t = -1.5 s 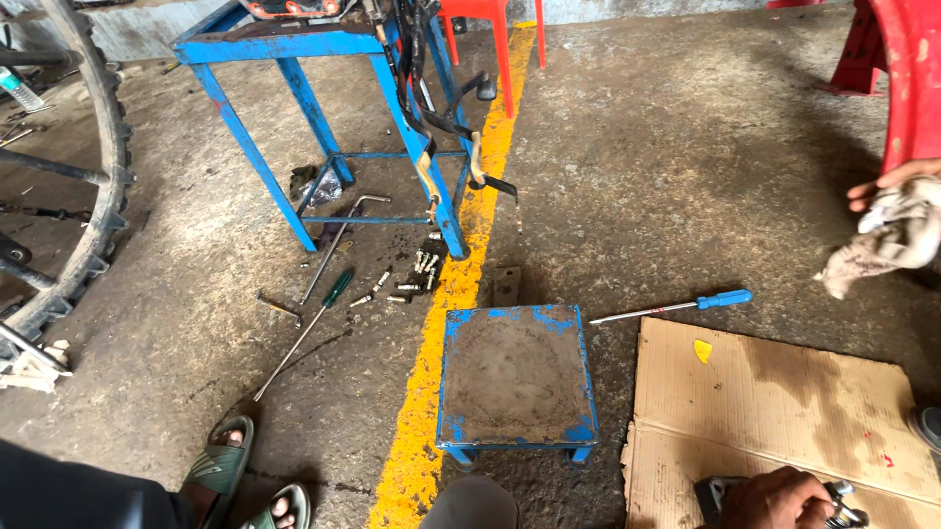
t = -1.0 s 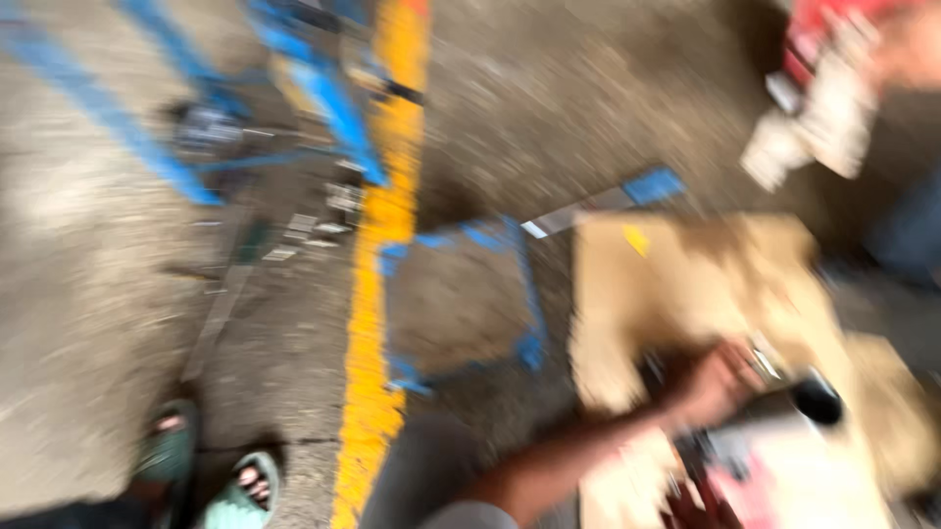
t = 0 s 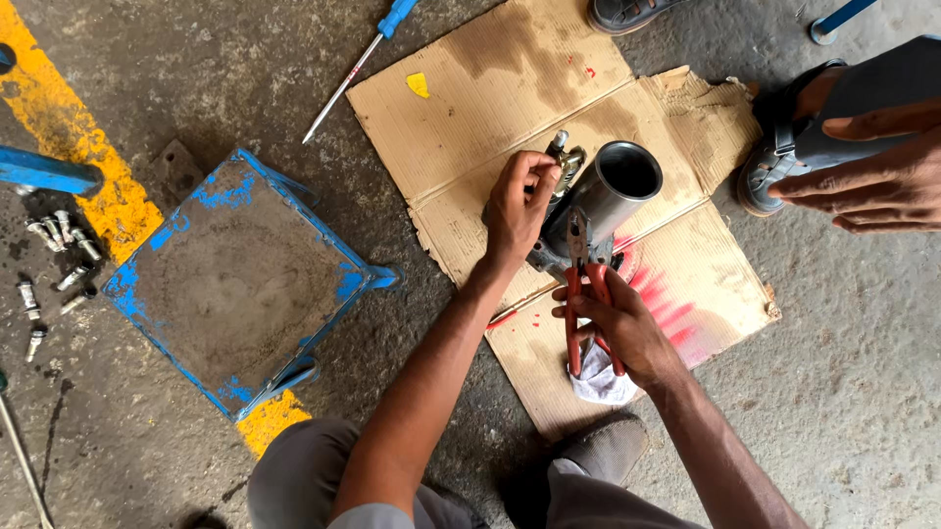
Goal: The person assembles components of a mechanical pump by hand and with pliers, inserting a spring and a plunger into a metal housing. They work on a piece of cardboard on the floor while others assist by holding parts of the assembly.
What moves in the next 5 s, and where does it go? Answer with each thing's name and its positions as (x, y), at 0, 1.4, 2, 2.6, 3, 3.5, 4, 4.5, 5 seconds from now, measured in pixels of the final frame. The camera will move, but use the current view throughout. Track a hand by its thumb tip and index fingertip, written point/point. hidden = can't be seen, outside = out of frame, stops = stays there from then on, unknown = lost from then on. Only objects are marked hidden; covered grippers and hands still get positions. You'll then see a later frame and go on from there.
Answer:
large red-handled combination pliers: (582, 279) (569, 243) (577, 244) (578, 268) (579, 235) (605, 245) (577, 239) (591, 237) (596, 243)
left hand: (558, 167)/(551, 159) (575, 159)/(555, 155) (577, 161)/(555, 156) (573, 159)/(553, 156) stops
right hand: (577, 297)/(570, 272) (582, 255)/(552, 235) (595, 245)/(561, 227) (581, 272)/(559, 257) (593, 247)/(556, 230) (618, 234)/(588, 224) (593, 249)/(558, 231) (610, 234)/(575, 224) (592, 243)/(575, 234)

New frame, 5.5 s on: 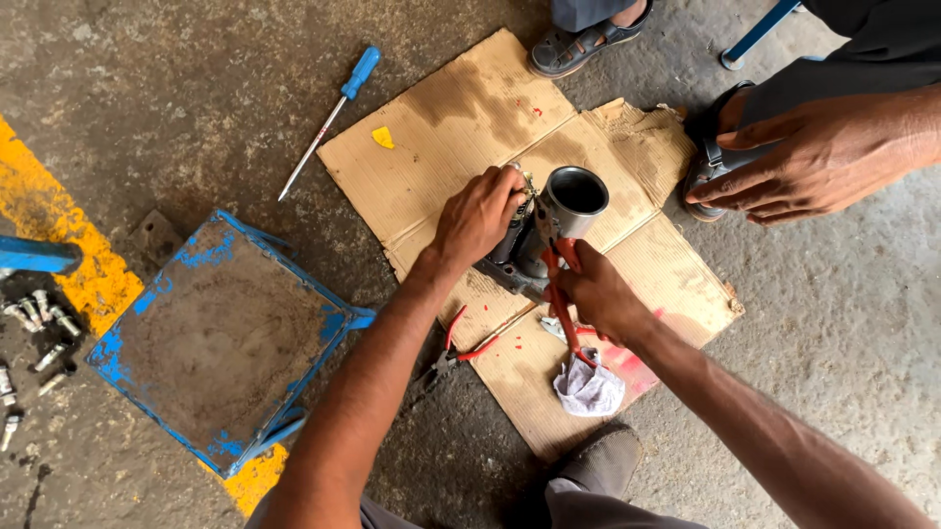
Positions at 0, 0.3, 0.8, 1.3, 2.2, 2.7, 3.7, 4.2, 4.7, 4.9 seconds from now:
large red-handled combination pliers: (559, 262) (570, 248) (553, 259) (558, 251) (556, 250) (565, 243) (545, 270) (547, 269) (579, 285) (611, 285)
brass spring-loaded plunger linkage: (523, 194) (520, 191) (525, 195) (524, 191) (522, 190) (524, 188) (527, 197) (537, 198) (552, 202) (554, 203)
left hand: (522, 193)/(515, 183) (515, 196)/(527, 179) (523, 199)/(533, 186) (521, 203)/(532, 191) (523, 200)/(529, 189) (523, 200)/(531, 188) (525, 208)/(533, 196) (533, 210)/(539, 197) (549, 207)/(545, 183) (569, 213)/(548, 193)
right hand: (556, 271)/(552, 260) (566, 264)/(560, 248) (550, 274)/(538, 253) (555, 260)/(541, 253) (547, 262)/(541, 247) (558, 253)/(557, 247) (557, 285)/(532, 258) (557, 290)/(535, 259) (583, 313)/(569, 276) (619, 308)/(602, 276)

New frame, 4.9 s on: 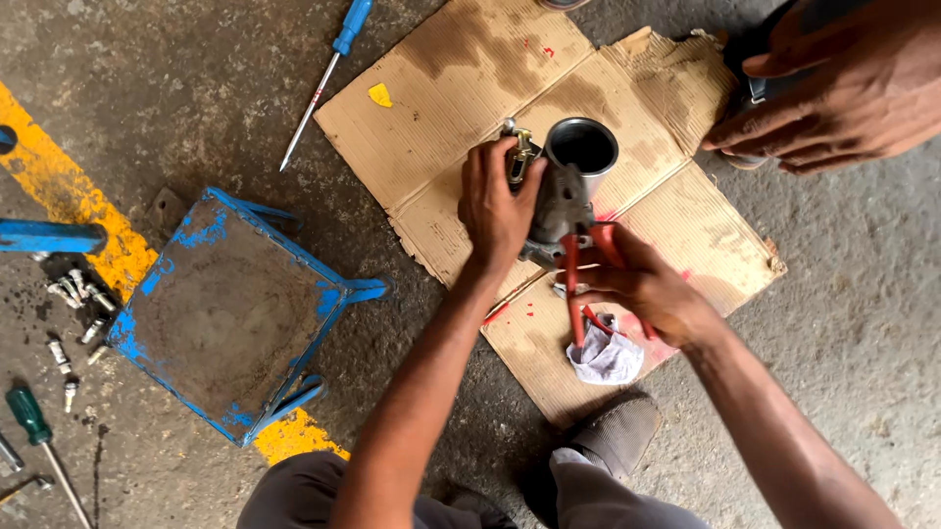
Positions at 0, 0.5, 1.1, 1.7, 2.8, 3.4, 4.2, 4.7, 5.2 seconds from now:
large red-handled combination pliers: (584, 242) (590, 217) (584, 163) (570, 122) (522, 219) (526, 200) (530, 197) (530, 196) (583, 213)
brass spring-loaded plunger linkage: (520, 150) (523, 135) (518, 127) (516, 119) (519, 130) (538, 124) (541, 122) (524, 123) (520, 129)
left hand: (538, 160)/(513, 139) (527, 142)/(510, 120) (513, 137)/(507, 119) (517, 137)/(487, 107) (524, 149)/(504, 132) (519, 196)/(517, 187) (528, 209)/(522, 199) (528, 161)/(512, 127) (520, 146)/(505, 127)
right hand: (590, 269)/(576, 232) (598, 247)/(580, 213) (589, 186)/(569, 157) (580, 150)/(568, 142) (533, 245)/(512, 202) (531, 231)/(515, 191) (537, 213)/(516, 189) (544, 204)/(520, 189) (586, 236)/(575, 186)

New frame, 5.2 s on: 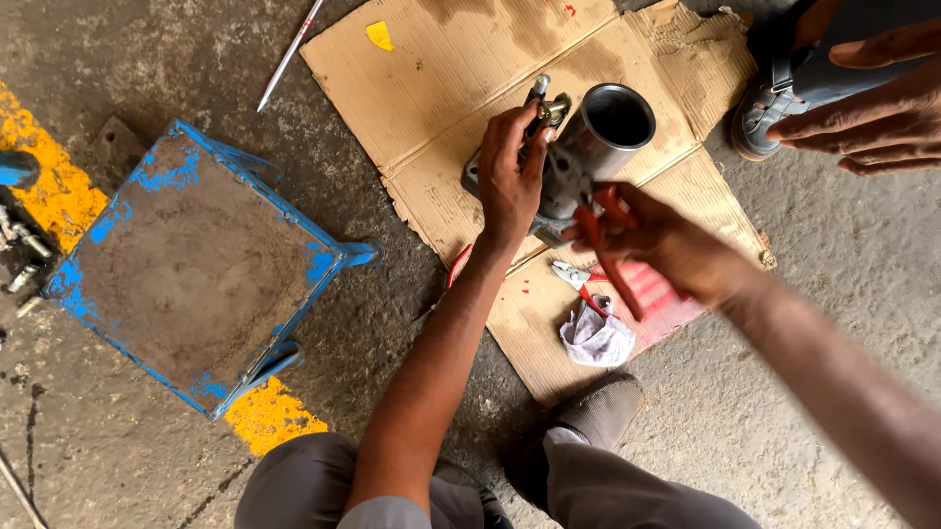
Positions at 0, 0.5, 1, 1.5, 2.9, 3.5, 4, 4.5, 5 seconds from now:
large red-handled combination pliers: (595, 217) (591, 168) (620, 156) (609, 161) (621, 148) (606, 190) (605, 188) (606, 180) (587, 213)
right hand: (598, 242)/(591, 186) (590, 187)/(584, 157) (603, 186)/(599, 172) (614, 185)/(605, 162) (609, 172)/(608, 168) (589, 213)/(591, 216) (598, 216)/(587, 192) (593, 201)/(592, 194) (588, 226)/(564, 211)

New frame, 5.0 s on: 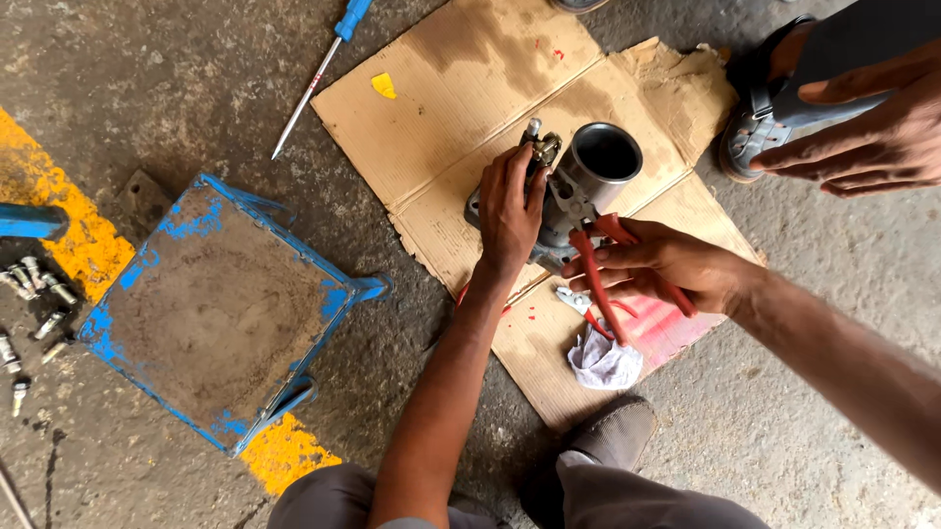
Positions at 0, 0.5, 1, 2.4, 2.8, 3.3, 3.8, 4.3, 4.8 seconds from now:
large red-handled combination pliers: (595, 238) (571, 233) (579, 235) (552, 244) (554, 242) (543, 246) (534, 231) (542, 233) (555, 264)
brass spring-loaded plunger linkage: (543, 147) (541, 150) (544, 153) (540, 161) (540, 163) (541, 159) (538, 156) (543, 156) (532, 164)
left hand: (542, 174)/(529, 146) (538, 171)/(526, 144) (535, 179)/(525, 150) (538, 181)/(542, 141) (537, 177)/(559, 133) (541, 175)/(562, 130) (539, 170)/(557, 129) (537, 169)/(559, 126) (515, 181)/(554, 149)
right hand: (599, 250)/(574, 238) (578, 243)/(551, 235) (588, 238)/(558, 237) (532, 264)/(567, 205) (537, 264)/(572, 210) (523, 257)/(576, 210) (514, 260)/(561, 203) (515, 260)/(558, 204) (542, 284)/(542, 250)

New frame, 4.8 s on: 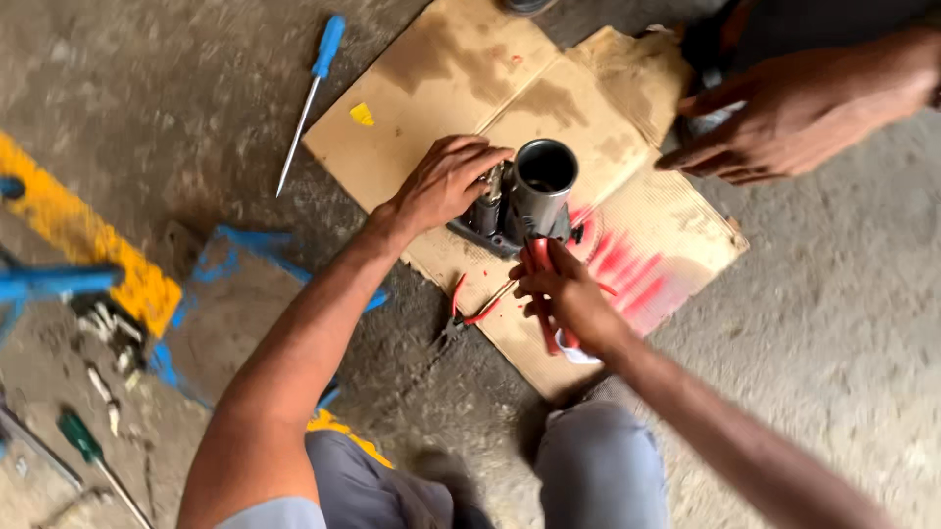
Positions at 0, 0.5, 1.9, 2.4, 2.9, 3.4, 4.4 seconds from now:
large red-handled combination pliers: (537, 260) (513, 263) (490, 261) (499, 252) (494, 252) (491, 246) (480, 250)
brass spring-loaded plunger linkage: (493, 176) (472, 195) (481, 206) (479, 202) (481, 202) (479, 199) (475, 178)
left hand: (484, 195)/(506, 158) (469, 211)/(482, 178) (479, 227)/(477, 194) (478, 226)/(478, 193) (480, 227)/(480, 193) (476, 224)/(478, 188) (479, 197)/(468, 167)
right hand: (526, 283)/(523, 251) (491, 282)/(507, 261) (467, 261)/(482, 253) (473, 262)/(486, 247) (466, 262)/(481, 242) (458, 256)/(475, 240) (472, 269)/(471, 240)

